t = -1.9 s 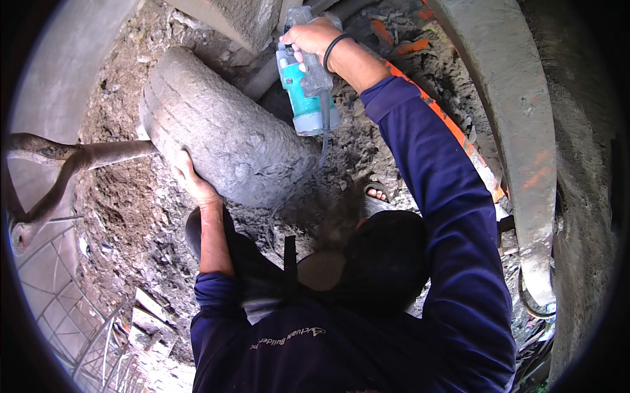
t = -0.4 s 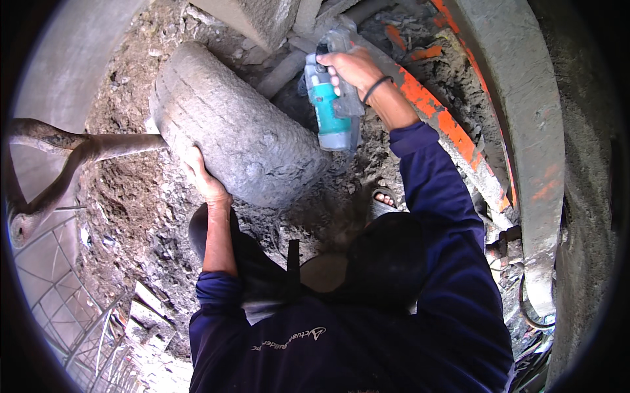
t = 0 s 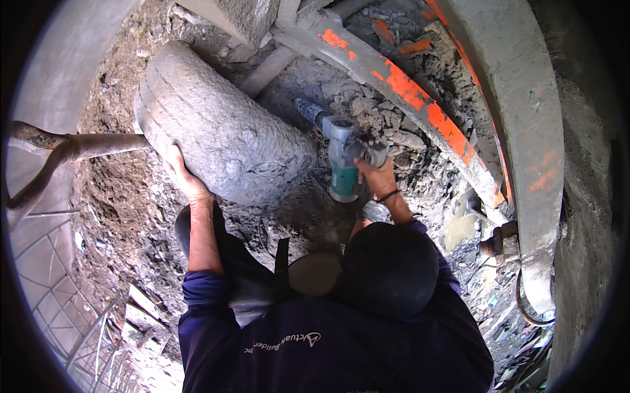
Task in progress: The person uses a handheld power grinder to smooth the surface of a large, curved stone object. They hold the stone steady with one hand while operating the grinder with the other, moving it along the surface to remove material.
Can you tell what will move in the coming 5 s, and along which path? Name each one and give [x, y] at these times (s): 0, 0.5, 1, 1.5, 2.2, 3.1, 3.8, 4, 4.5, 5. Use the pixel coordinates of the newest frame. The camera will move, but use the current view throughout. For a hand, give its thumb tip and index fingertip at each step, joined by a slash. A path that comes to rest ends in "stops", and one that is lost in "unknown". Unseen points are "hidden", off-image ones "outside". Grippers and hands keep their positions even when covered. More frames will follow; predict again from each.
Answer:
teal and grey power hammer: [343, 152] [331, 148] [349, 142] [342, 129] [307, 111] [312, 107] [321, 121] [326, 128] [333, 132] [331, 141]
left hand: [173, 148]/[174, 140] [178, 149]/[173, 146] [175, 159]/[174, 152] [172, 155]/[175, 146] [170, 156]/[173, 145] [166, 157]/[173, 146] [167, 159]/[171, 148] [170, 159]/[173, 148] [184, 149]/[176, 146] [173, 160]/[170, 153]
right hand: [355, 157]/[357, 158] [344, 153]/[346, 156] [364, 150]/[367, 151] [345, 146]/[342, 134] [307, 107]/[318, 111] [303, 99]/[319, 111] [329, 121]/[333, 127] [337, 132]/[340, 135] [347, 137]/[349, 140] [346, 151]/[351, 155]

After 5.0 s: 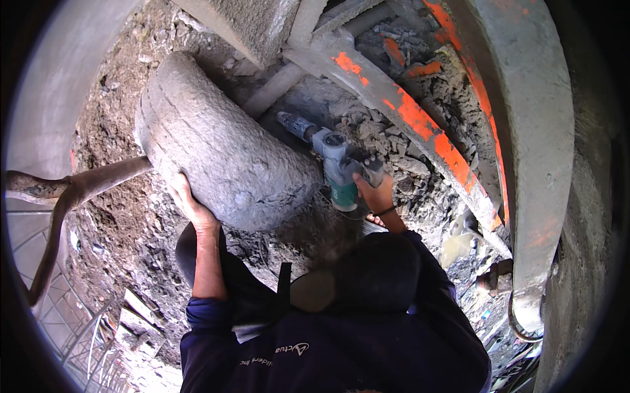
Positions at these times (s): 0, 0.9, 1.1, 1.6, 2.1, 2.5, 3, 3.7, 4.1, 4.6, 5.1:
teal and grey power hammer: [340, 164] [352, 156] [354, 155] [342, 153] [357, 174] [348, 165] [349, 171] [347, 166] [339, 159] [347, 166] [368, 172]
left hand: [179, 178]/[176, 168] [180, 175]/[177, 165] [180, 178]/[179, 167] [189, 166]/[183, 160] [183, 170]/[180, 161] [180, 174]/[179, 163] [178, 181]/[180, 169] [176, 184]/[180, 172] [177, 183]/[182, 168] [181, 177]/[184, 165] [182, 173]/[182, 164]
right hand: [355, 175]/[359, 178] [371, 154]/[375, 159] [374, 158]/[378, 162] [358, 160]/[363, 164] [362, 188]/[362, 180] [363, 178]/[366, 177] [374, 179]/[373, 178] [372, 172]/[372, 175] [353, 163]/[358, 169] [369, 176]/[369, 175] [389, 177]/[392, 182]

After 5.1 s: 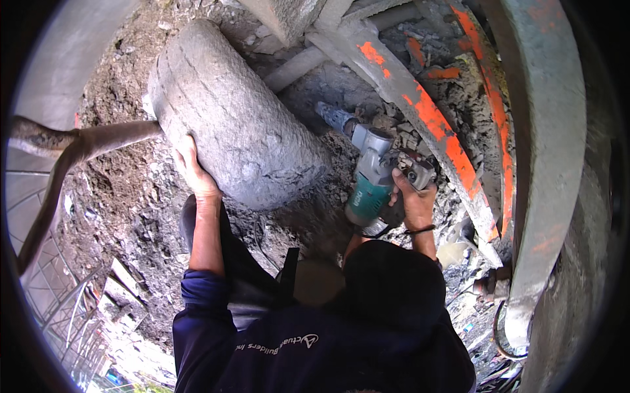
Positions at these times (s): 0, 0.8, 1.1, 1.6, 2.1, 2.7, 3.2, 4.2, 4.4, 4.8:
teal and grey power hammer: [374, 165] [359, 168] [361, 181] [369, 192] [444, 255] [426, 265] [429, 229] stops
flat concrete fragment: [421, 166] [421, 166] [421, 166] [421, 166] [421, 166] [421, 166] [421, 166] [421, 166] [434, 183] [451, 208]
left hand: [187, 141]/[187, 133] [191, 130]/[185, 125] [191, 127]/[183, 123] [190, 121]/[184, 119] [190, 119]/[188, 114] [189, 112]/[193, 115] [189, 123]/[175, 123] [179, 134]/[186, 122] stops
right hand: [396, 172]/[398, 177] [352, 150]/[356, 156] [358, 181]/[365, 179] [372, 188]/[376, 182] [459, 257]/[460, 252] [422, 268]/[425, 267] [424, 270]/[444, 268] [387, 192]/[401, 176] [414, 190]/[436, 180] [442, 202]/[450, 200]

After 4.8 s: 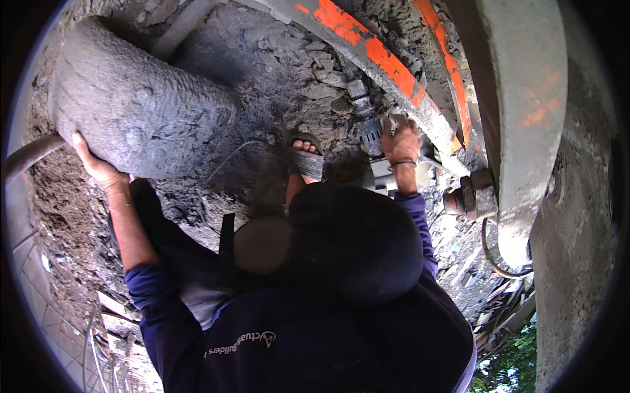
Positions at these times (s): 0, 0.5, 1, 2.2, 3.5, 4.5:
left hand: [75, 135]/[88, 124] [68, 145]/[78, 134] [71, 147]/[78, 137] [56, 138]/[75, 125] [56, 153]/[69, 145] [57, 147]/[71, 138]
right hand: [384, 119]/[394, 116] [410, 129]/[408, 135] [408, 128]/[410, 136] [417, 150]/[431, 141] [223, 61]/[221, 54] [229, 84]/[225, 81]

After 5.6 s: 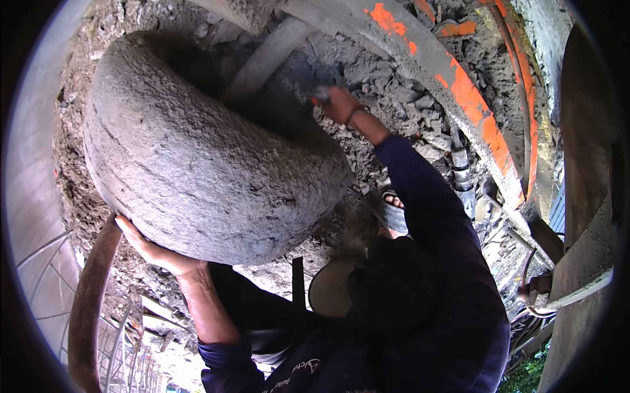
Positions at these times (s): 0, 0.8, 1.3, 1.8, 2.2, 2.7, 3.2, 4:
flat shard with orange paint: [319, 96] [312, 92] [310, 112] [323, 96] [301, 100] [308, 84] [325, 114] [300, 73]
right hand: [324, 105]/[313, 97] [315, 100]/[311, 96] [315, 113]/[314, 110] [318, 101]/[323, 92] [300, 105]/[299, 100] [308, 93]/[309, 89] [327, 117]/[324, 114] [311, 87]/[301, 76]

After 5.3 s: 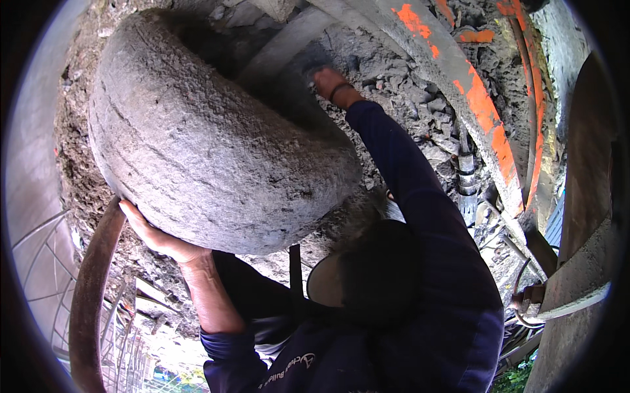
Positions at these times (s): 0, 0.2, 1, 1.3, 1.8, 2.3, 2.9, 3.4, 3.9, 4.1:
flat shard with orange paint: [313, 75] [332, 108] [369, 151] [422, 177] [455, 189] [484, 200] [484, 200] [484, 200] hidden hidden
grey stone chunk: hidden hidden hidden hidden hidden [242, 14] [235, 19] [231, 22] [364, 100] [431, 167]
left hand: [120, 208]/[132, 179] [120, 207]/[132, 179] [123, 201]/[142, 166] [120, 196]/[141, 155] [121, 195]/[142, 151] [129, 191]/[155, 147] [138, 199]/[158, 164] [138, 194]/[157, 158] [159, 154]/[165, 125] [149, 160]/[168, 140]
right hand: [320, 85]/[317, 84] [337, 115]/[334, 111] [370, 155]/[375, 144] [417, 181]/[422, 166] [477, 199]/[489, 185] [365, 109]/[364, 92] [255, 17]/[246, 1] [255, 32]/[250, 11] [363, 94]/[372, 62] [445, 153]/[442, 135]

